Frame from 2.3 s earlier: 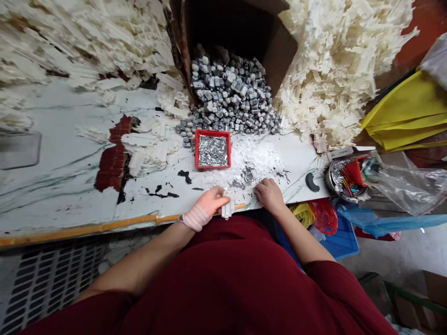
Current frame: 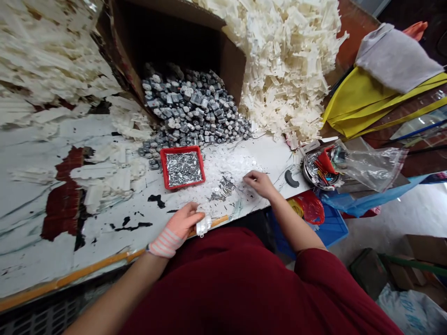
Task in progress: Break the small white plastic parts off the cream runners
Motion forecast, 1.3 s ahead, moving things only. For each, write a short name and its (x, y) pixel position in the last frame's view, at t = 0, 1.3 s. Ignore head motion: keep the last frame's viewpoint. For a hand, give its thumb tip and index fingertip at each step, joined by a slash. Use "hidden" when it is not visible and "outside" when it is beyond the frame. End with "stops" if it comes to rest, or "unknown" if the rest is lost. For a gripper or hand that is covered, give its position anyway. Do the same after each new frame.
white plastic housing piece: (203, 224) (192, 221)
left hand: (207, 212)/(203, 210) (194, 211)/(188, 208)
right hand: (244, 181)/(244, 182) (245, 147)/(238, 149)

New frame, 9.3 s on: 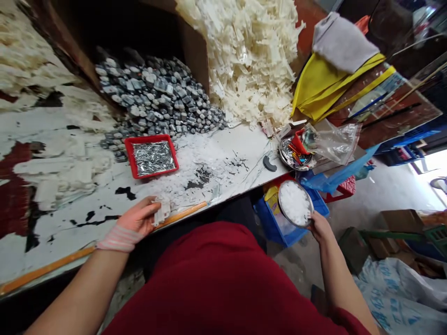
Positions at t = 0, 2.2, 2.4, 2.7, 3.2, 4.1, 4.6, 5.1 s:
white plastic housing piece: (161, 211) (156, 213) (155, 213) (155, 212) (156, 213) (163, 202) (161, 213) (145, 211)
round metal bowl: (295, 203) (291, 215) hidden hidden hidden hidden hidden hidden
left hand: (167, 203)/(165, 200) (163, 210)/(157, 205) (161, 207)/(155, 202) (160, 206)/(157, 199) (159, 212)/(155, 204) (163, 193)/(168, 192) (162, 202)/(161, 199) (147, 201)/(145, 200)
right hand: (304, 215)/(303, 211) (301, 217)/(301, 220) (293, 198)/(291, 198) (261, 171)/(262, 167) (251, 171)/(251, 171) (163, 190)/(162, 193) (164, 157)/(167, 157) (132, 112)/(131, 111)

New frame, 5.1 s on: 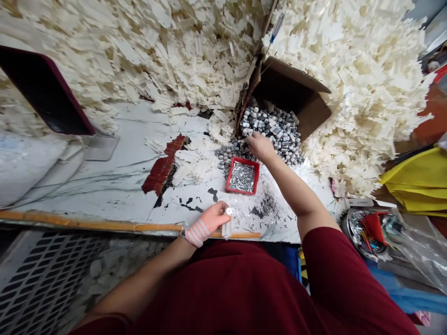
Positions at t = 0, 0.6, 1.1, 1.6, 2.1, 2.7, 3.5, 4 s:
white plastic housing piece: (227, 224) (236, 202) (244, 213) (246, 214) (247, 214) (236, 220) (239, 221) (239, 210)
cream plastic cover piece: hidden hidden hidden hidden (290, 196) (251, 224) (242, 217) (243, 213)
left hand: (232, 217)/(229, 213) (239, 200)/(232, 196) (249, 210)/(245, 204) unknown
right hand: (249, 144)/(247, 142) (239, 202)/(240, 198) (268, 202)/(267, 202) (321, 172)/(326, 169) (290, 192)/(287, 192) (246, 223)/(251, 221) (243, 215)/(247, 223) (236, 227)/(247, 223)

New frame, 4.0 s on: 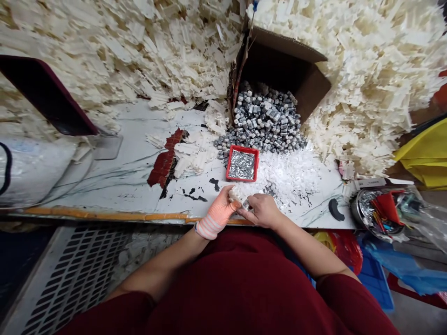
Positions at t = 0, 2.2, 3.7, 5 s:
white plastic housing piece: hidden (205, 208) (247, 212) (237, 208)
left hand: (239, 201)/(237, 189) (203, 197)/(199, 200) (252, 203)/(246, 202) (242, 200)/(238, 198)
right hand: (236, 211)/(248, 208) (270, 195)/(265, 191) (253, 197)/(252, 199) (273, 195)/(269, 192)

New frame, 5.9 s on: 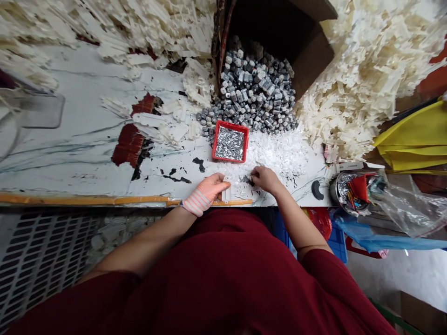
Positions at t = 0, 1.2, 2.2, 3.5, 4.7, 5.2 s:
white plastic housing piece: (226, 192) (229, 192) (231, 193) (235, 197) (231, 196) (233, 179)
left hand: (232, 183)/(227, 181) (234, 184)/(228, 183) (237, 185)/(230, 183) (240, 190)/(234, 187) (237, 186)/(231, 184) (237, 174)/(230, 174)
right hand: (255, 178)/(252, 176) (254, 175)/(253, 175) (255, 172)/(255, 175) (245, 185)/(247, 187) (258, 133)/(254, 131) (242, 167)/(239, 161)

